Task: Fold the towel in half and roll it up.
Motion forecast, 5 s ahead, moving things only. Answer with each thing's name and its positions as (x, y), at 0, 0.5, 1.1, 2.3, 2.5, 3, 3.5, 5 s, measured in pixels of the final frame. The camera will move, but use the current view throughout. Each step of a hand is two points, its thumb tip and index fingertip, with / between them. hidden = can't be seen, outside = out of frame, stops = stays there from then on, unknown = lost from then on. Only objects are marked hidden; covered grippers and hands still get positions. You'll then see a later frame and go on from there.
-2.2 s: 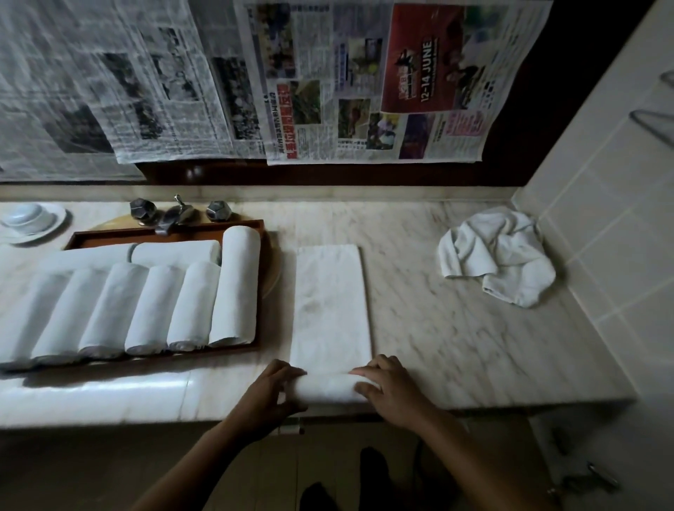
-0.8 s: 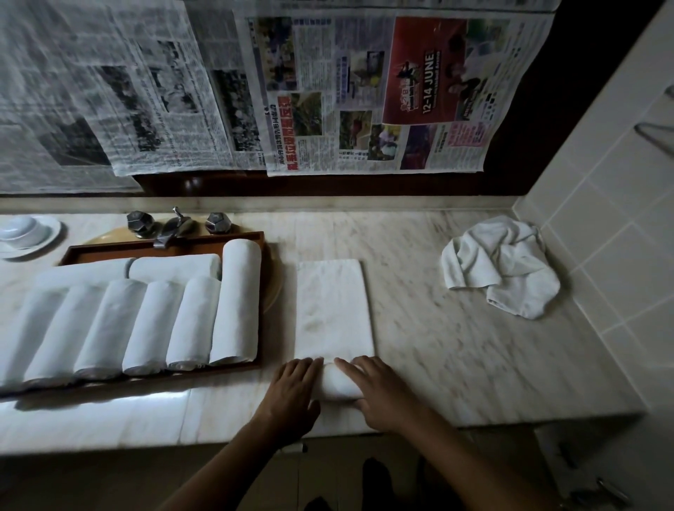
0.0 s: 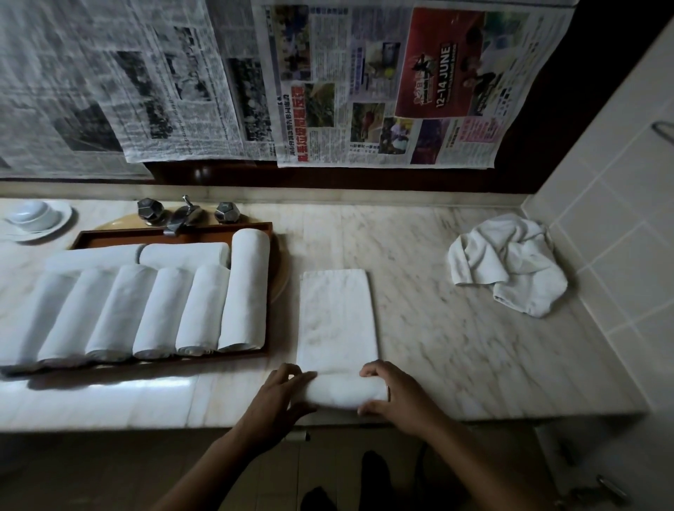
white hand towel: (339, 346) (336, 340) (335, 334) (338, 349) (339, 348) (335, 370) (333, 367) (333, 377)
left hand: (318, 407)/(315, 371) (312, 382)/(307, 370) (317, 361)/(308, 354) (328, 370)/(315, 364) (331, 370)/(326, 360) (319, 395)/(311, 391) (320, 379)/(310, 386) (325, 386)/(326, 378)
right hand: (358, 412)/(362, 378) (357, 385)/(360, 364) (350, 399)/(345, 360) (351, 415)/(343, 371) (354, 414)/(342, 369) (360, 427)/(344, 383) (355, 448)/(337, 392) (359, 432)/(338, 380)

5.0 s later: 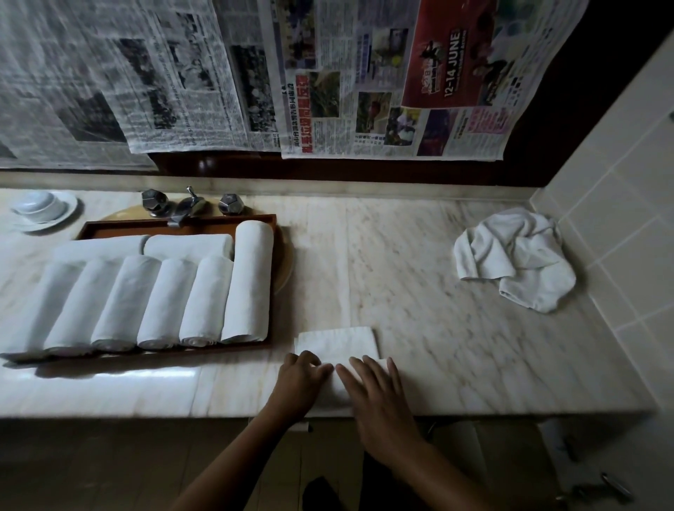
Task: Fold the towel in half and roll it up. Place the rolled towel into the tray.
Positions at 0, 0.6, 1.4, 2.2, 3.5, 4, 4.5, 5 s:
white hand towel: (336, 369) (335, 373) (333, 371) (329, 357) (303, 338) (293, 316) (223, 323) (76, 325)
left hand: (327, 378)/(328, 370) (302, 351)/(298, 367) (320, 354)/(311, 340) (320, 360)/(309, 359) (278, 324)/(286, 326) (252, 313)/(257, 313) (174, 318)/(181, 321) (5, 311)/(25, 314)
right hand: (361, 424)/(341, 372) (351, 405)/(336, 361) (351, 401)/(336, 355) (350, 406)/(328, 363) (310, 343)/(322, 289) (316, 294)/(313, 289) (247, 289)/(253, 282) (110, 293)/(113, 284)

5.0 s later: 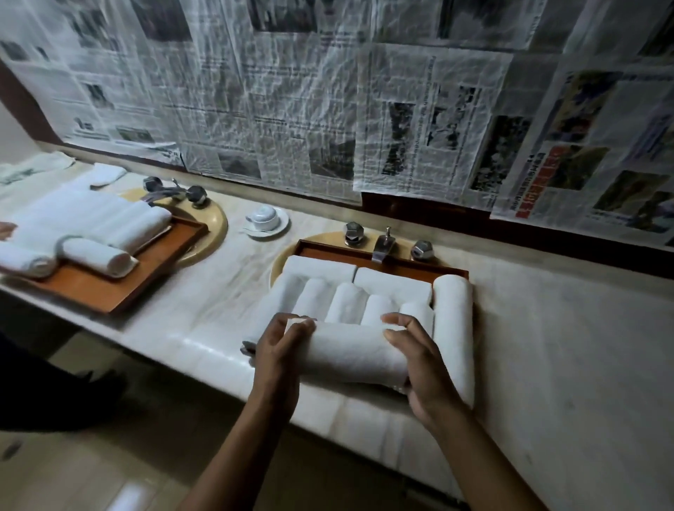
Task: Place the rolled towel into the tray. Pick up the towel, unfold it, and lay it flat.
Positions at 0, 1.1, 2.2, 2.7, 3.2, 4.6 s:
white hand towel: (350, 352) (322, 245) stops
left hand: (308, 323)/(308, 327) (303, 222)/(300, 231) (291, 243)/(296, 247) (283, 249)/(288, 240) (300, 267)/(308, 254) outside
right hand: (386, 333)/(378, 321) (342, 226)/(350, 232) (357, 256)/(357, 256) (354, 260)/(355, 255) (386, 313)/(385, 303) outside

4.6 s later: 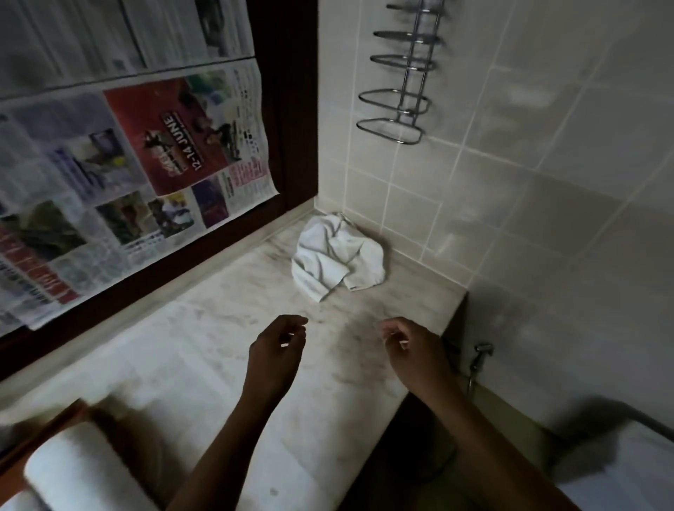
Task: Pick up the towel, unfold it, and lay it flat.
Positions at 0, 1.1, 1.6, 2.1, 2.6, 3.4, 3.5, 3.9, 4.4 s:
white hand towel: (337, 256) (336, 260) (359, 285) (412, 335) (387, 371) (351, 425) (348, 422) (391, 391) (344, 428)
left hand: (299, 332)/(307, 324) (318, 267)/(324, 257) (359, 290)/(324, 261) (448, 256)/(413, 245) (422, 275)/(426, 304) (201, 429)/(169, 455) (215, 444)/(164, 445) (344, 382)/(351, 376) (352, 389)/(347, 407)
right hand: (389, 338)/(379, 330) (371, 264)/(381, 247) (409, 256)/(395, 264) (459, 201)/(456, 186) (449, 280)/(441, 268) (444, 275)/(419, 256) (417, 279)/(416, 265) (423, 321)/(375, 299) (399, 376)/(408, 383)

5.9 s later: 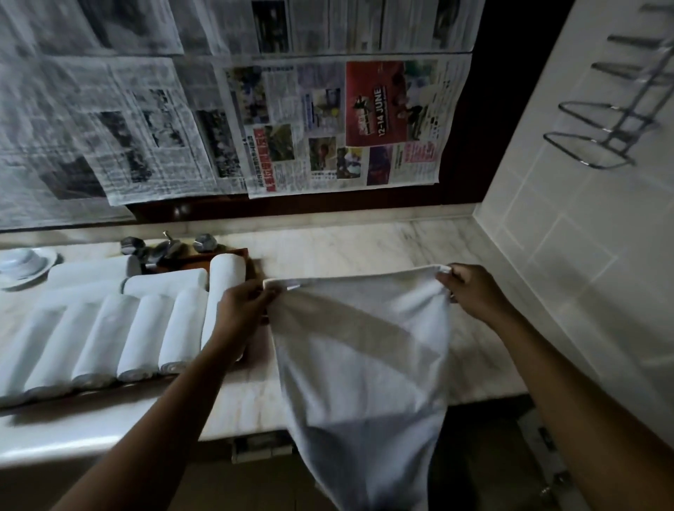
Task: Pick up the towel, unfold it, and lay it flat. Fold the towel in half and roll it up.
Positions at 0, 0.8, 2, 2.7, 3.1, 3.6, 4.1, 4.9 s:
white hand towel: (361, 379) (353, 272) (346, 274) (352, 302) (354, 308) (351, 315) (351, 322) (347, 325)
left hand: (277, 287)/(281, 293) (286, 202)/(284, 206) (325, 253)/(319, 236) (322, 307)/(312, 290) (347, 339)/(338, 317) (328, 369)/(320, 343) (327, 389)/(318, 361) (395, 318)/(386, 305)
right hand: (436, 273)/(442, 288) (389, 197)/(397, 203) (358, 246)/(363, 233) (392, 298)/(393, 283) (369, 342)/(368, 319) (386, 358)/(386, 331) (388, 375)/(387, 350) (398, 264)/(393, 259)

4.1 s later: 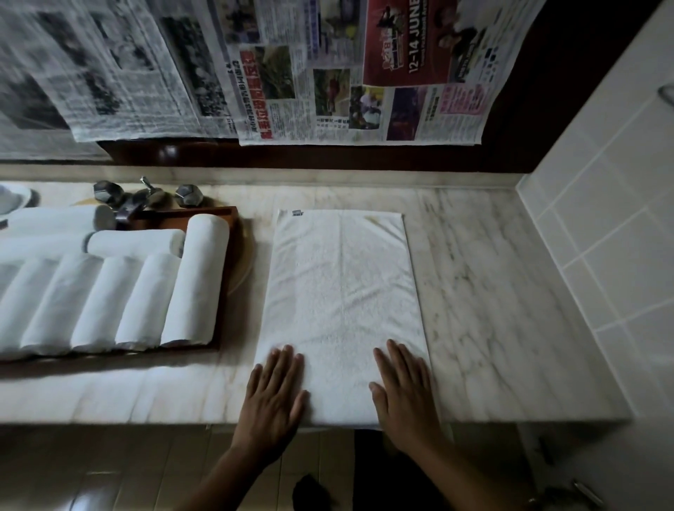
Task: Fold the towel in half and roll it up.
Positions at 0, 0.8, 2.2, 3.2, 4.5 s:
white hand towel: (341, 316) (339, 313) (340, 291) (310, 288) (313, 287)
left hand: (302, 394)/(296, 358) (395, 317)/(386, 300) (348, 283)/(349, 287) (272, 311)/(271, 312) (280, 271)/(277, 275)
right hand: (375, 385)/(379, 352) (410, 246)/(405, 239) (354, 184)/(353, 181) (290, 211)/(302, 213) (296, 213)/(300, 210)

